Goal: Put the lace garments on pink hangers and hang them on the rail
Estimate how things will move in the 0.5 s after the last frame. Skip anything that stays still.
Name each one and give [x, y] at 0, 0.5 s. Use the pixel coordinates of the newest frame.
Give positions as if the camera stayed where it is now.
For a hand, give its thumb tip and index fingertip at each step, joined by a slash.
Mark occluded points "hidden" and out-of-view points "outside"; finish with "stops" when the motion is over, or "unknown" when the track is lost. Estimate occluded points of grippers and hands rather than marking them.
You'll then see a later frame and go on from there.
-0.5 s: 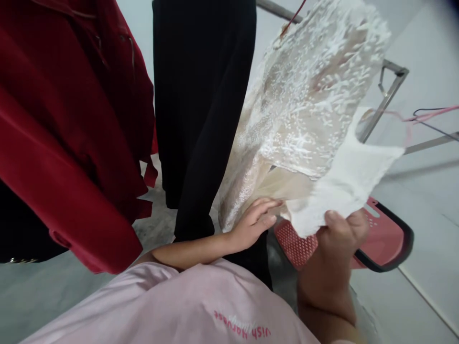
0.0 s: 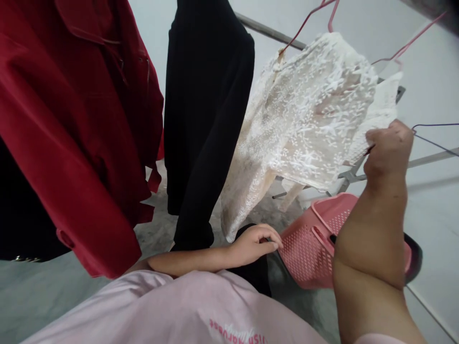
small white lace top: [374, 117] [383, 137]
pink wire hanger: [398, 57] [392, 77]
left hand: [281, 247]/[283, 252] [266, 231]/[270, 232]

